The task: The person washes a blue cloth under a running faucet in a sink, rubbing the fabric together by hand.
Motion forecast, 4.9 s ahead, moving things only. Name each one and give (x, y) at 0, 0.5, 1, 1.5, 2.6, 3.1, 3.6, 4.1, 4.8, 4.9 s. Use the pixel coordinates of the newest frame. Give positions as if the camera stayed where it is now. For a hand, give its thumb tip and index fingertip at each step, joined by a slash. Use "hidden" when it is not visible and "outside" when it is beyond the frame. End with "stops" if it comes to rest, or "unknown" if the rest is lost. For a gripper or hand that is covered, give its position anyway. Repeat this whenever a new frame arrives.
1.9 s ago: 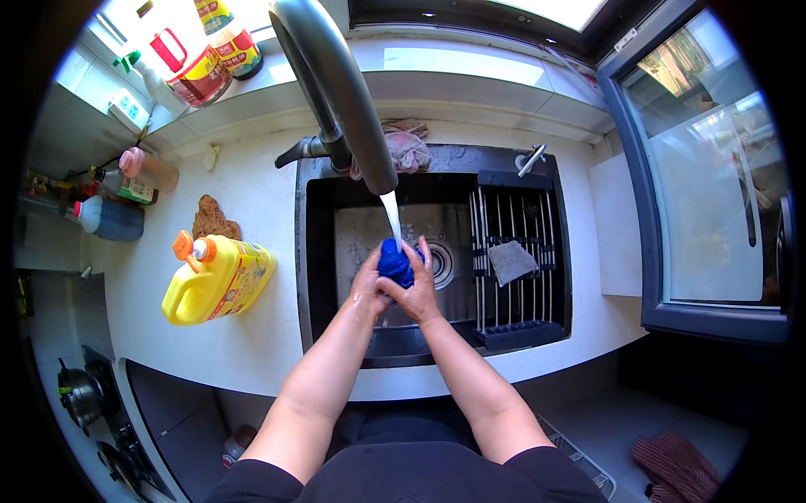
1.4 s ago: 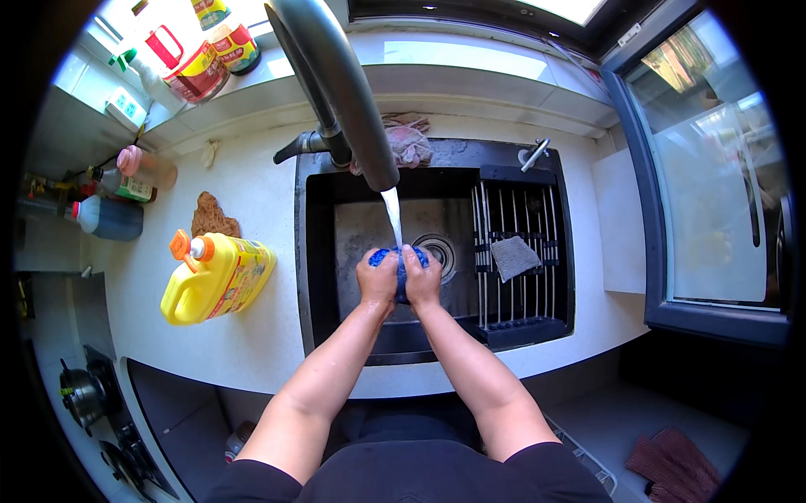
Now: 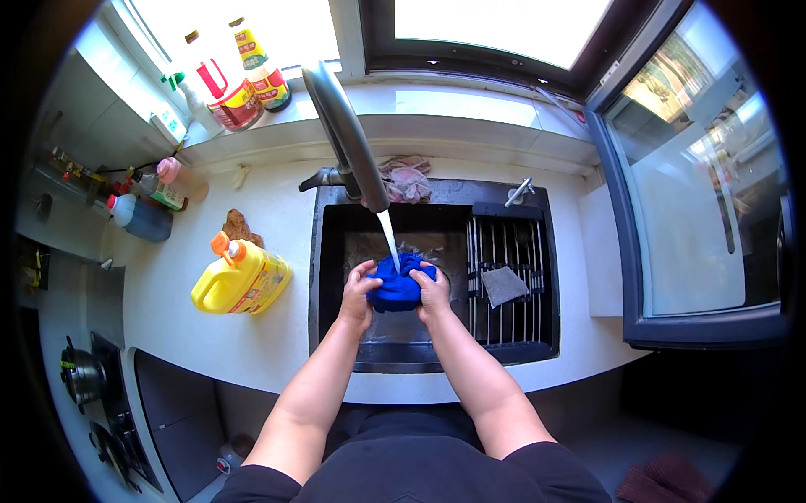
blue cloth: (399, 283) (398, 274) (421, 257) (376, 270) (393, 290) (409, 282) (404, 286) (387, 293) (396, 278) (398, 279)
left hand: (379, 276)/(375, 263) (381, 260)/(378, 256) (404, 238)/(402, 234) (359, 255)/(357, 250) (383, 298)/(387, 288) (373, 272)/(376, 274) (385, 275)/(384, 260) (366, 270)/(386, 281) (392, 263)/(392, 269) (393, 266)/(393, 272)
right hand: (410, 269)/(416, 262) (408, 274)/(416, 261) (435, 255)/(446, 245) (392, 262)/(400, 251) (417, 262)/(388, 276) (420, 264)/(423, 261) (436, 260)/(415, 263) (390, 300)/(396, 290) (402, 268)/(403, 270) (405, 269)/(404, 272)

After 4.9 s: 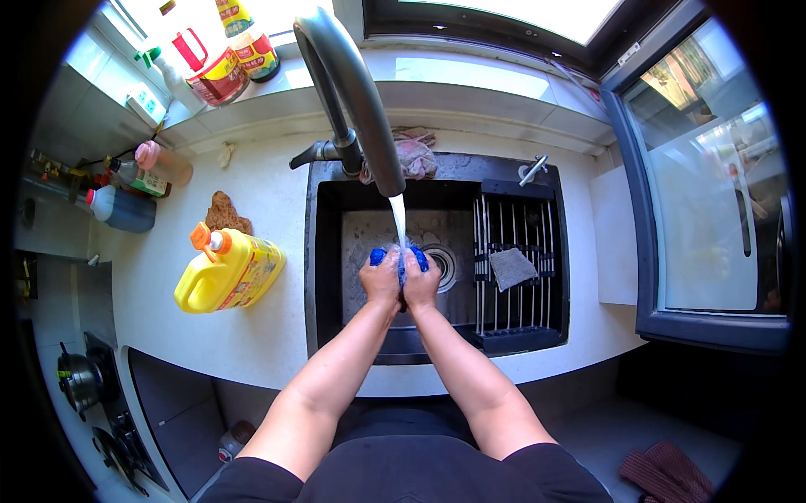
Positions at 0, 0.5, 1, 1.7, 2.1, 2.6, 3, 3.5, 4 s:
blue cloth: (399, 263) (399, 275) (393, 278) (412, 269) (401, 275) (395, 265) (400, 267) (389, 268) (398, 262)
left hand: (394, 249)/(393, 256) (398, 253)/(395, 263) (388, 258)/(381, 253) (407, 255)/(397, 243) (393, 269)/(385, 253) (379, 248)/(380, 248) (391, 256)/(391, 247) (368, 239)/(393, 245) (393, 251)/(395, 254)
right hand: (407, 253)/(405, 255) (409, 254)/(401, 261) (411, 260)/(390, 267) (432, 262)/(421, 248) (412, 261)/(410, 257) (408, 266)/(413, 248) (407, 258)/(402, 245) (374, 286)/(391, 251) (407, 251)/(405, 257)

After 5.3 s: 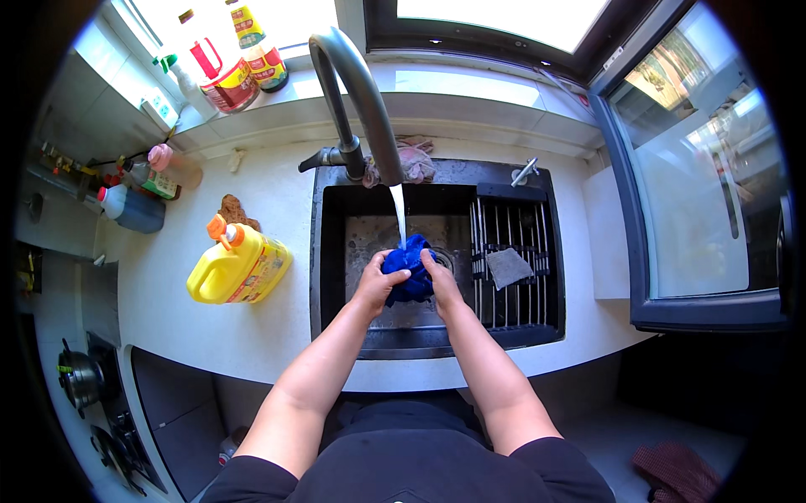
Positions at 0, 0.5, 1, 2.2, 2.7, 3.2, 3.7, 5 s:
blue cloth: (408, 269) (409, 262) (403, 260) (409, 265) (388, 251) (404, 261) (394, 271) (408, 267)
left hand: (407, 271)/(397, 251) (396, 266)/(391, 262) (365, 241)/(374, 235) (370, 248)/(380, 250) (346, 231)/(364, 232) (365, 244)/(368, 254) (378, 256)/(389, 252) (390, 243)/(394, 248)
right hand: (422, 257)/(415, 262) (438, 252)/(428, 243) (445, 249)/(437, 249) (424, 249)/(424, 259) (389, 273)/(405, 242) (411, 254)/(412, 248) (418, 253)/(415, 249) (410, 259)/(412, 250)

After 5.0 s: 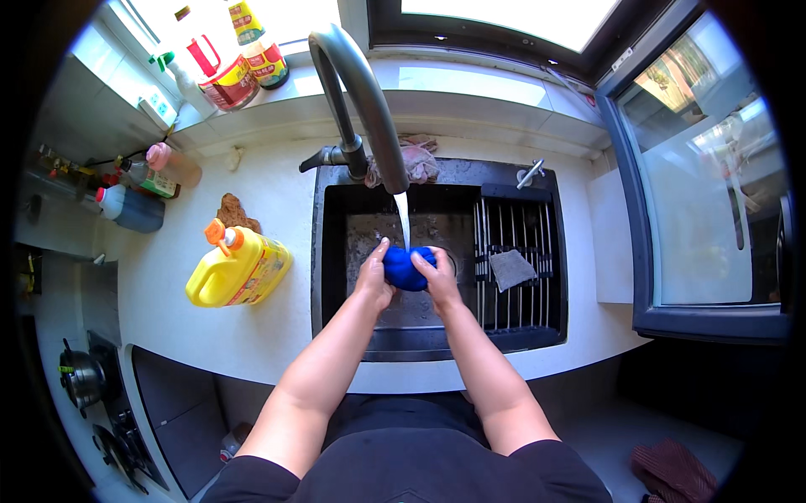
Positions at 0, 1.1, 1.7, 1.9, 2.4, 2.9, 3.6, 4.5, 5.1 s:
blue cloth: (408, 268) (409, 257) (398, 264) (408, 274) (396, 268) (401, 265) (403, 264) (395, 248) (412, 254)
left hand: (390, 244)/(395, 248) (378, 241)/(386, 258) (375, 250)/(394, 246) (384, 253)/(406, 253) (377, 237)/(399, 245) (394, 241)/(395, 247) (397, 240)/(394, 245) (367, 233)/(379, 235) (406, 272)/(404, 259)
right hand: (410, 260)/(413, 250) (417, 250)/(411, 240) (426, 245)/(424, 245) (441, 242)/(419, 240) (398, 257)/(410, 239) (408, 249)/(411, 252) (413, 239)/(406, 242) (405, 242)/(414, 227) (440, 229)/(407, 237)

